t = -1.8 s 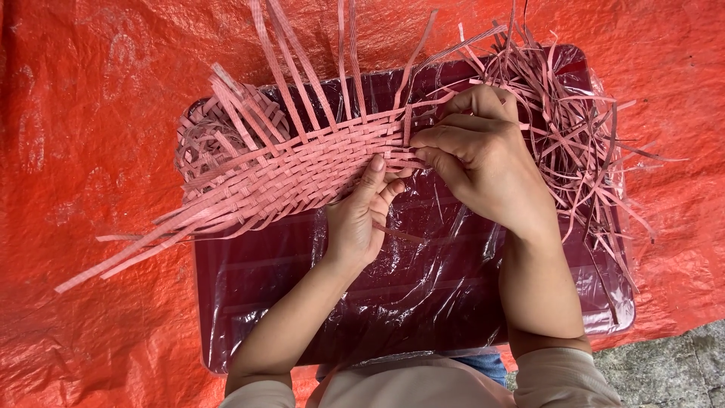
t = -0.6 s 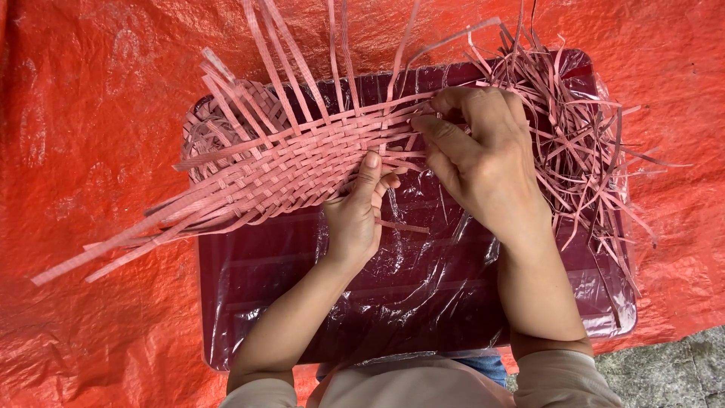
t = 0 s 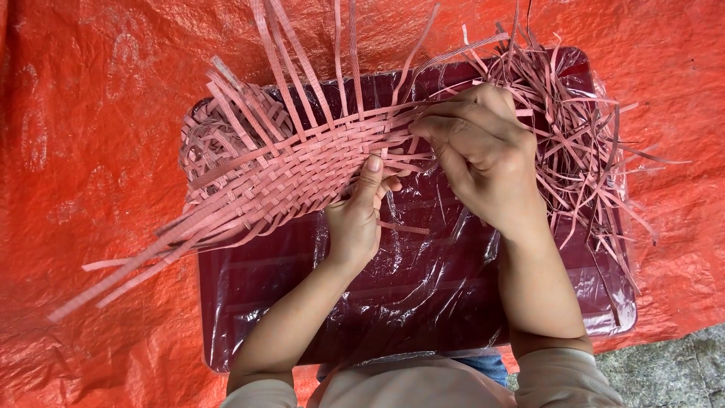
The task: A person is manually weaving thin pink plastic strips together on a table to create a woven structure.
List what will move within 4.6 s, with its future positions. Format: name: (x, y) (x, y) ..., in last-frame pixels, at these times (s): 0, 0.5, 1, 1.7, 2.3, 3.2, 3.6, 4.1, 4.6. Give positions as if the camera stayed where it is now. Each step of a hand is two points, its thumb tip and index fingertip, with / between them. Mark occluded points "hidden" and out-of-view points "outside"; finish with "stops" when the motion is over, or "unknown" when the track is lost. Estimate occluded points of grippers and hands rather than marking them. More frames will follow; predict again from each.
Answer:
flat woven pink strip panel: (299, 175) (299, 176) (302, 175) (284, 175) (291, 177) (300, 181) (296, 180) (302, 160) (310, 162)
left hand: (376, 168)/(387, 162) (376, 170)/(388, 172) (377, 168)/(389, 170) (364, 163)/(372, 162) (369, 166)/(384, 176) (364, 165)/(385, 167) (373, 176)/(392, 176) (363, 167)/(373, 145) (375, 172)/(377, 147)
right hand: (431, 130)/(415, 132) (446, 137)/(405, 129) (444, 145)/(401, 147) (398, 146)/(384, 137) (405, 134)/(409, 130) (412, 141)/(414, 141) (406, 152)/(405, 154) (428, 151)/(429, 145) (432, 146)/(430, 149)

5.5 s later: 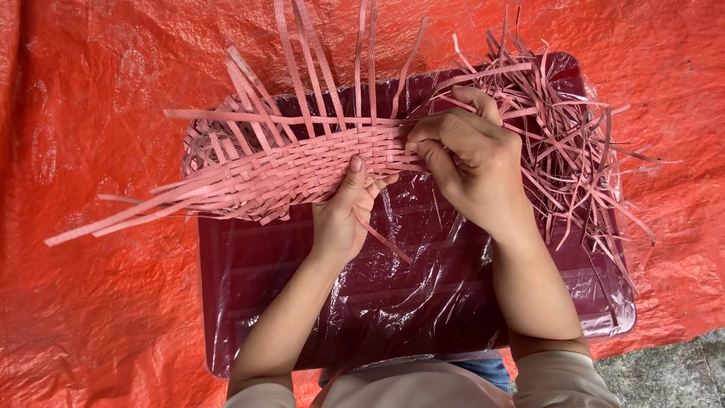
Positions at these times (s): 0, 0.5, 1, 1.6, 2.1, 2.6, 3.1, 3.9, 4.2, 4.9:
flat woven pink strip panel: (294, 171) (294, 168) (290, 171) (290, 182) (294, 187) (282, 184) (284, 188) (288, 187) stops
left hand: (364, 174)/(362, 155) (357, 170)/(356, 151) (356, 169)/(350, 153) (362, 167)/(366, 161) (365, 177)/(358, 166) (359, 175)/(351, 167) (365, 179)/(363, 175) (367, 176)/(372, 174) (369, 178)/(371, 174) (369, 186)/(370, 181)
right hand: (407, 141)/(409, 146) (404, 129)/(413, 134) (407, 138)/(421, 142) (393, 154)/(405, 158) (399, 170)/(401, 165) (397, 168)/(403, 179) (392, 162)/(402, 146) (398, 168)/(404, 179) (403, 166)/(392, 172) (377, 207)/(396, 170)

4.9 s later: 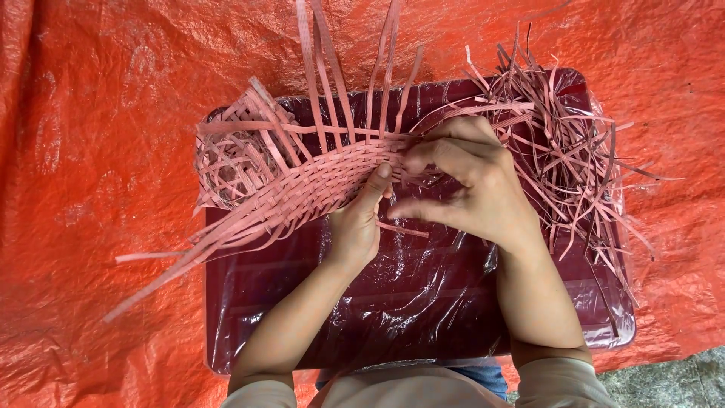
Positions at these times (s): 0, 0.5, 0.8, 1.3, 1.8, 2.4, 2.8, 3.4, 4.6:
left hand: (380, 189)/(381, 184) (387, 180)/(393, 183) (396, 183)/(393, 201) (395, 183)/(396, 170) (386, 179)/(390, 182) (378, 178)/(383, 195) (380, 175)/(386, 195) (378, 182)/(385, 181) (390, 177)/(393, 175)
right hand: (394, 208)/(414, 173) (441, 158)/(423, 163) (424, 154)/(416, 156) (420, 137)/(422, 142) (421, 138)/(433, 142) (418, 142)/(428, 141) (411, 143)/(427, 135) (411, 154)/(426, 148) (416, 169)/(424, 139)

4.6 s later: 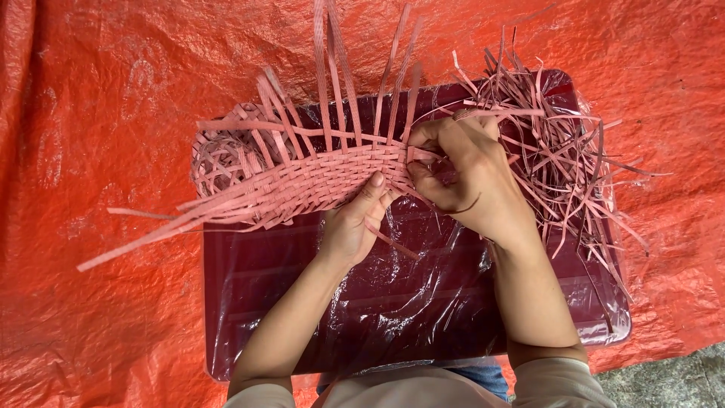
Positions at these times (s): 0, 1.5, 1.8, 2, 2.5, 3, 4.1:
flat woven pink strip panel: (310, 182) (328, 197) (326, 196) (326, 196) (321, 192) (313, 187) (301, 179)
left hand: (384, 182)/(386, 180) (384, 192)/(386, 189) (380, 191)/(381, 183) (380, 190)/(381, 180) (380, 187)/(378, 169) (372, 195)/(366, 174) (373, 190)/(371, 175)
right hand: (407, 173)/(414, 144) (420, 179)/(423, 164) (419, 171)/(413, 159) (416, 169)/(411, 157) (415, 159)/(405, 148) (404, 152)/(399, 142) (413, 187)/(402, 144)

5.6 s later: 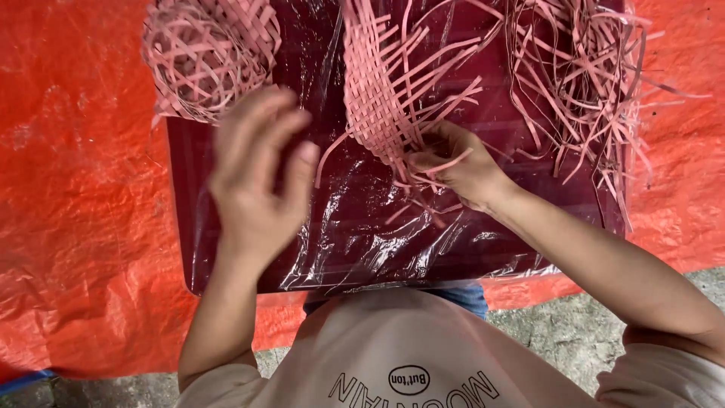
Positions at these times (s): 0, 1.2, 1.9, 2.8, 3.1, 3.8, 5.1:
flat woven pink strip panel: (374, 96) (361, 110) (360, 107) stops
left hand: (305, 144)/(301, 117) (377, 191)/(391, 178) (370, 177)/(385, 178) (378, 185)/(369, 191) (377, 184)/(367, 189) (387, 189)/(368, 187) (389, 188)/(388, 178)
right hand: (412, 162)/(412, 145) (420, 174)/(400, 168) (409, 197)/(409, 182) (402, 177)/(399, 171) (401, 178)/(391, 173) (402, 206)/(407, 182) (419, 212)/(400, 191)

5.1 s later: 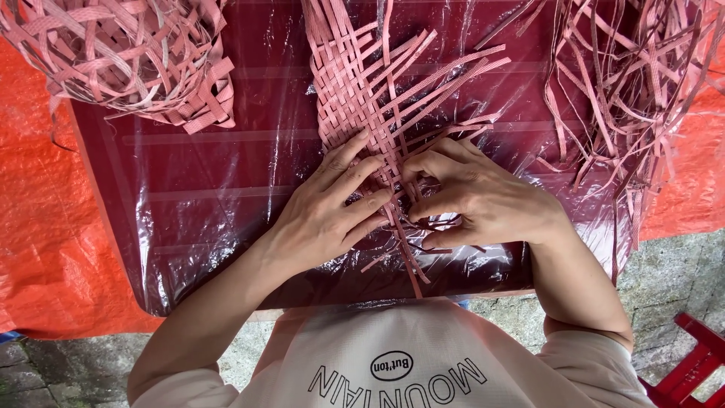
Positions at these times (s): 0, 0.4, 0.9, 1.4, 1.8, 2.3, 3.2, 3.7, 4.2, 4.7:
right hand: (422, 247)/(401, 221) (422, 230)/(401, 227) (422, 232)/(398, 222) (423, 224)/(400, 226) (423, 248)/(391, 238) (429, 242)/(412, 244) (434, 206)/(421, 218) (429, 210)/(418, 218) (427, 225)/(408, 229) (427, 237)/(411, 231)

